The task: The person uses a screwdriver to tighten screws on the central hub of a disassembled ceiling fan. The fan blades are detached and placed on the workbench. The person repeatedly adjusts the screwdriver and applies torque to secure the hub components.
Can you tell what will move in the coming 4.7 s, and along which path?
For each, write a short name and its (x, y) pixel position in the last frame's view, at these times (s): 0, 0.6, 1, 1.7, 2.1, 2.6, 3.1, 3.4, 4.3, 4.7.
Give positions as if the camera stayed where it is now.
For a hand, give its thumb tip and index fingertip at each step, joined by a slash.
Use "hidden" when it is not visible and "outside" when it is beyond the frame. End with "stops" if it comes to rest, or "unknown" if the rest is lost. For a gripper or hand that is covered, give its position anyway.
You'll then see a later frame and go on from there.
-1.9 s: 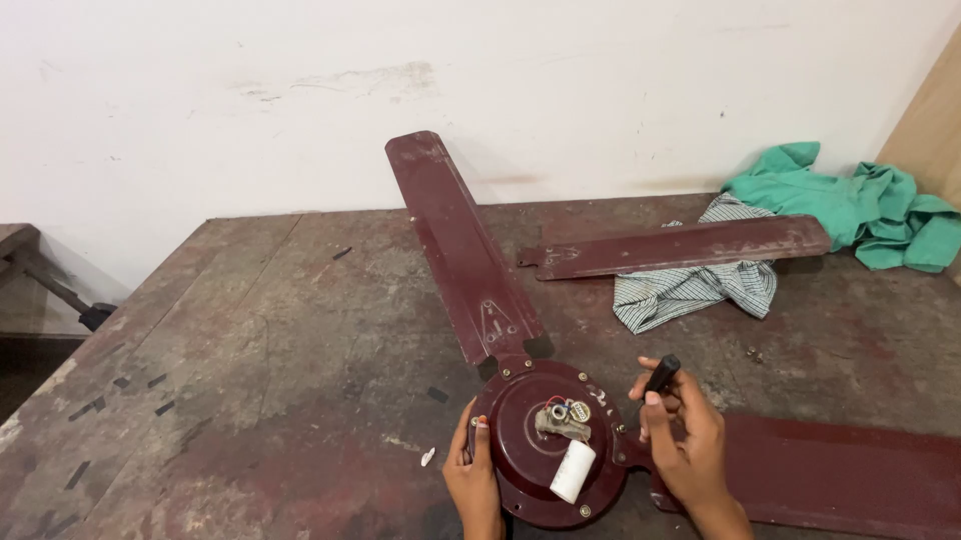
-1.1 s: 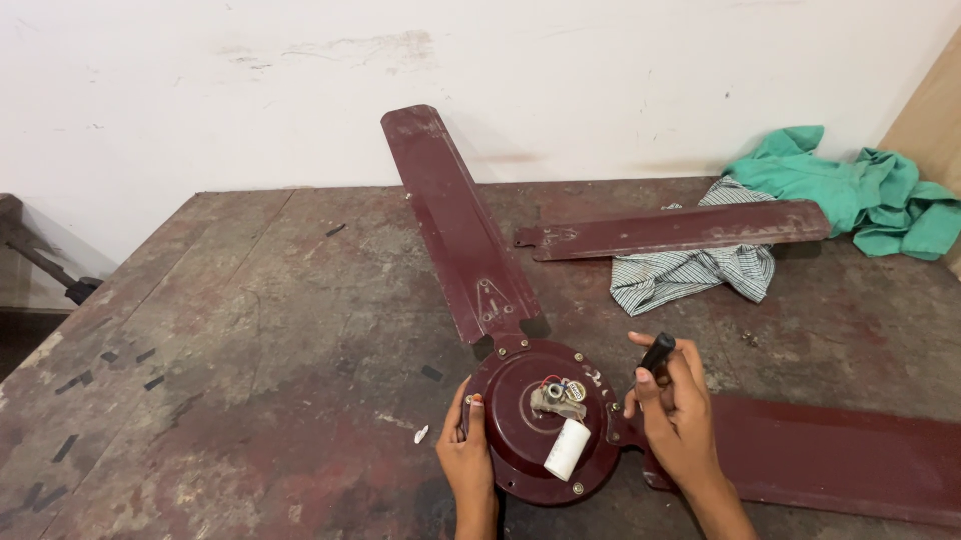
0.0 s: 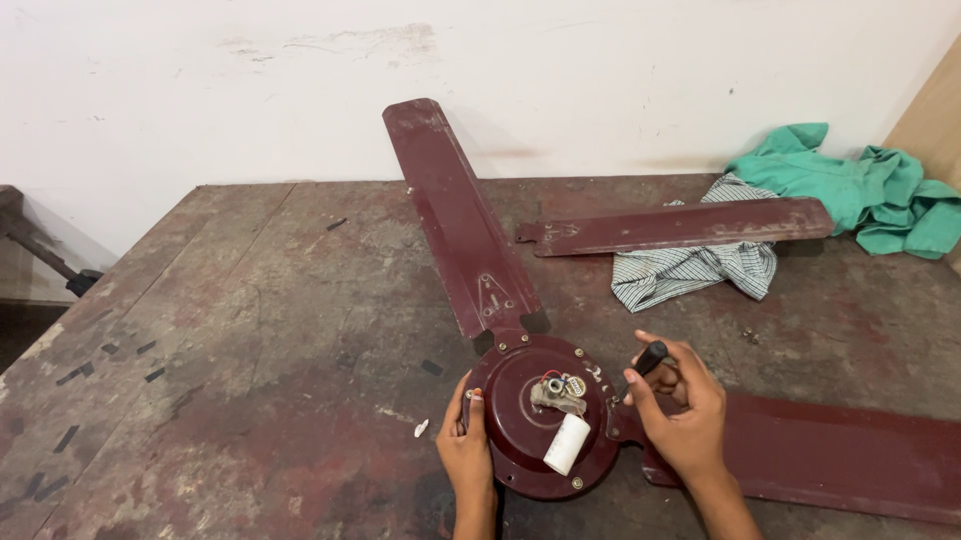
black-handled screwdriver: (644, 364) (664, 389) (666, 389) (665, 385) (665, 385) (662, 379) (706, 371) (650, 388) (656, 402) (749, 375)
right hand: (631, 374)/(640, 339) (652, 385)/(643, 389) (656, 386)/(645, 389) (653, 385)/(649, 390) (654, 384)/(647, 386) (650, 379)/(642, 381) (693, 369)/(682, 367) (629, 388)/(639, 382) (627, 404)/(637, 393) (735, 375)/(744, 353)

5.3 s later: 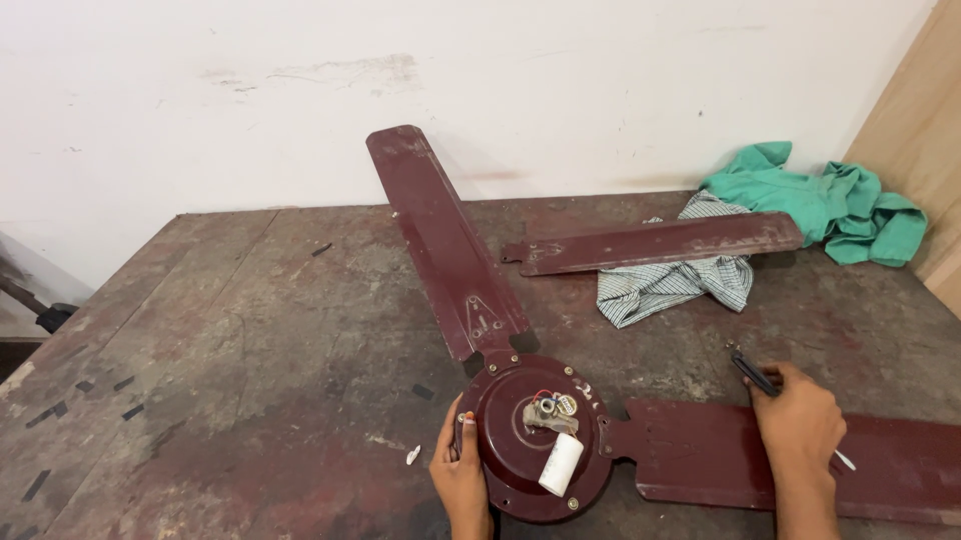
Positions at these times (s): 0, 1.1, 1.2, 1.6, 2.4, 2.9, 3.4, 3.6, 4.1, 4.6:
black-handled screwdriver: (763, 382) (760, 379) (744, 380) (734, 378) (778, 372) (669, 375) (666, 383) (658, 386) (647, 388) (635, 398)
right hand: (753, 382)/(767, 369) (761, 387)/(762, 364) (745, 393)/(743, 365) (744, 395)/(730, 356) (775, 356)/(726, 357) (643, 370)/(628, 373) (664, 389)/(641, 420) (655, 396)/(632, 426) (631, 397)/(624, 422) (611, 406)/(612, 412)

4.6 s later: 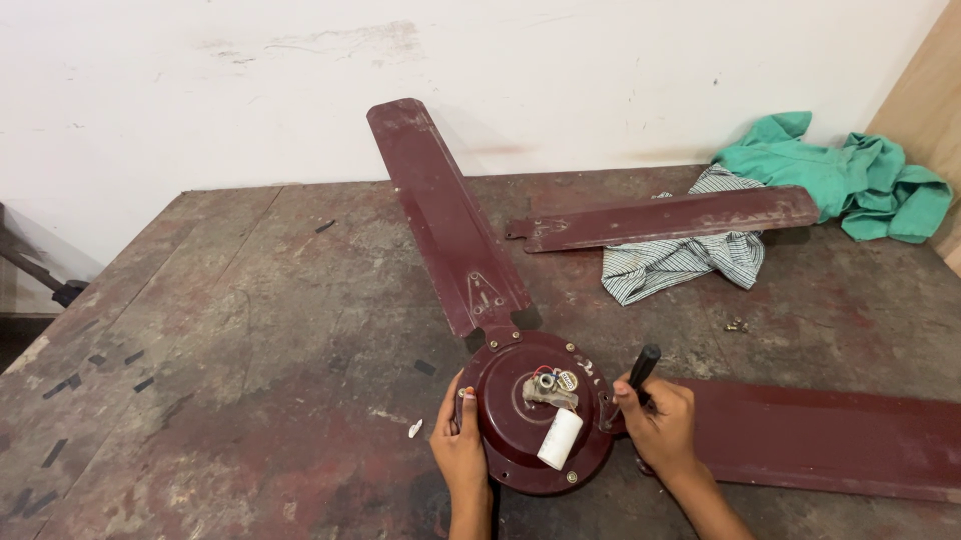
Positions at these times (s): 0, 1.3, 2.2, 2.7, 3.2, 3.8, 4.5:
black-handled screwdriver: (640, 375) (649, 369) (672, 388) (682, 391) (664, 399) (673, 382) (650, 354)
right hand: (615, 383)/(616, 388) (638, 376)/(627, 392) (686, 371)/(665, 412) (669, 382)/(673, 415) (651, 403)/(668, 421) (685, 365)/(667, 404) (632, 367)/(634, 349)

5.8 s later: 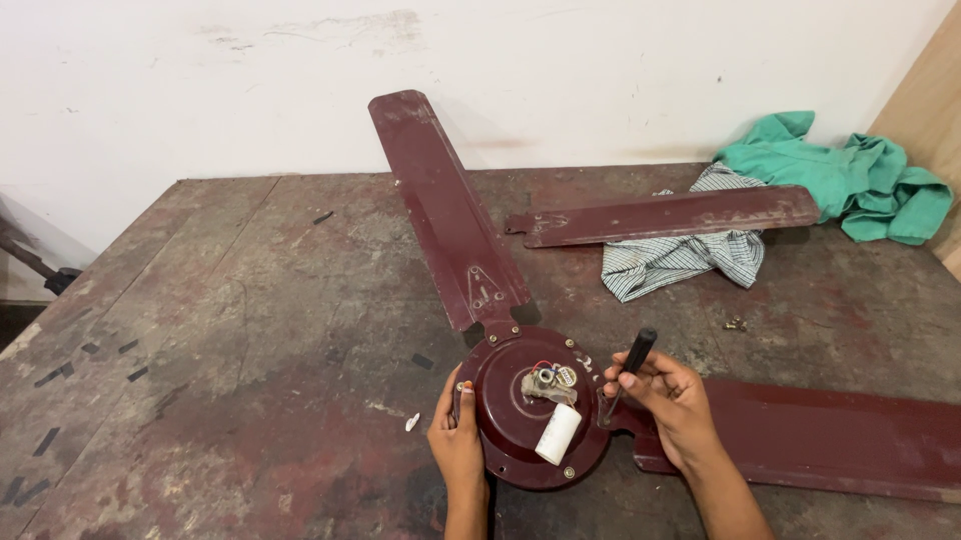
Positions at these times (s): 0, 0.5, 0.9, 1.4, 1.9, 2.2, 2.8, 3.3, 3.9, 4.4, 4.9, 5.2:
black-handled screwdriver: (634, 360) (633, 357) (639, 357) (629, 363) (627, 369) (624, 370) (618, 379) (639, 368) (639, 372) (634, 377) (633, 390) (637, 378)
right hand: (626, 377)/(617, 359) (632, 372)/(607, 358) (629, 378)/(603, 366) (615, 389)/(617, 348) (616, 393)/(613, 369) (614, 395)/(611, 377) (614, 402)/(603, 386) (627, 390)/(626, 375) (625, 391)/(628, 371) (623, 397)/(625, 375) (612, 410)/(628, 391) (619, 397)/(631, 378)

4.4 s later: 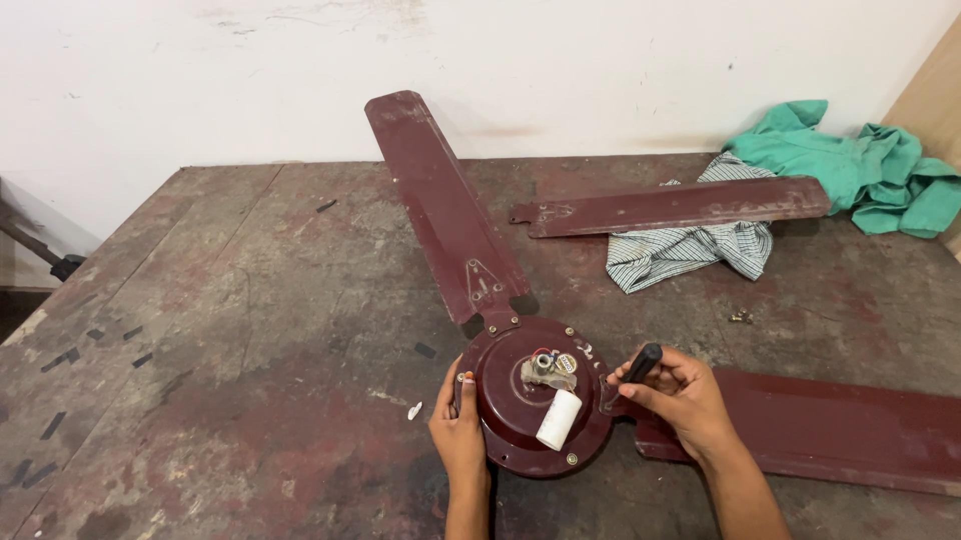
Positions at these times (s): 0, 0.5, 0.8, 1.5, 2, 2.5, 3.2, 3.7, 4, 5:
black-handled screwdriver: (638, 369) (637, 381) (641, 369) (635, 358) (650, 361) (641, 352) (652, 336) stops
right hand: (627, 388)/(629, 366) (616, 401)/(632, 382) (623, 389)/(635, 370) (636, 373)/(617, 359) (632, 380)/(629, 366) (636, 371)/(628, 354) (654, 354)/(629, 343) (655, 353)/(628, 342) (653, 355)/(631, 341) (642, 360)/(625, 323)

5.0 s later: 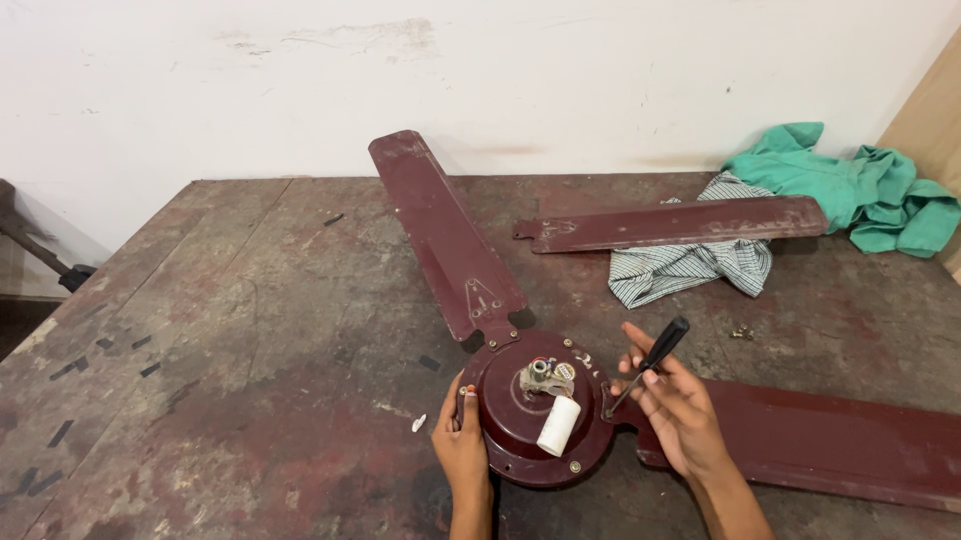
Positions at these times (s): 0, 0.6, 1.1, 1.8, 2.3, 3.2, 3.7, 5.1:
black-handled screwdriver: (658, 351) (652, 357) (649, 358) (674, 362) (670, 354) (657, 355) (653, 354) (664, 355)
right hand: (646, 375)/(629, 339) (650, 378)/(641, 350) (653, 375)/(634, 356) (664, 375)/(657, 386) (648, 367)/(634, 336) (643, 372)/(647, 351) (645, 372)/(643, 348) (656, 372)/(624, 362)

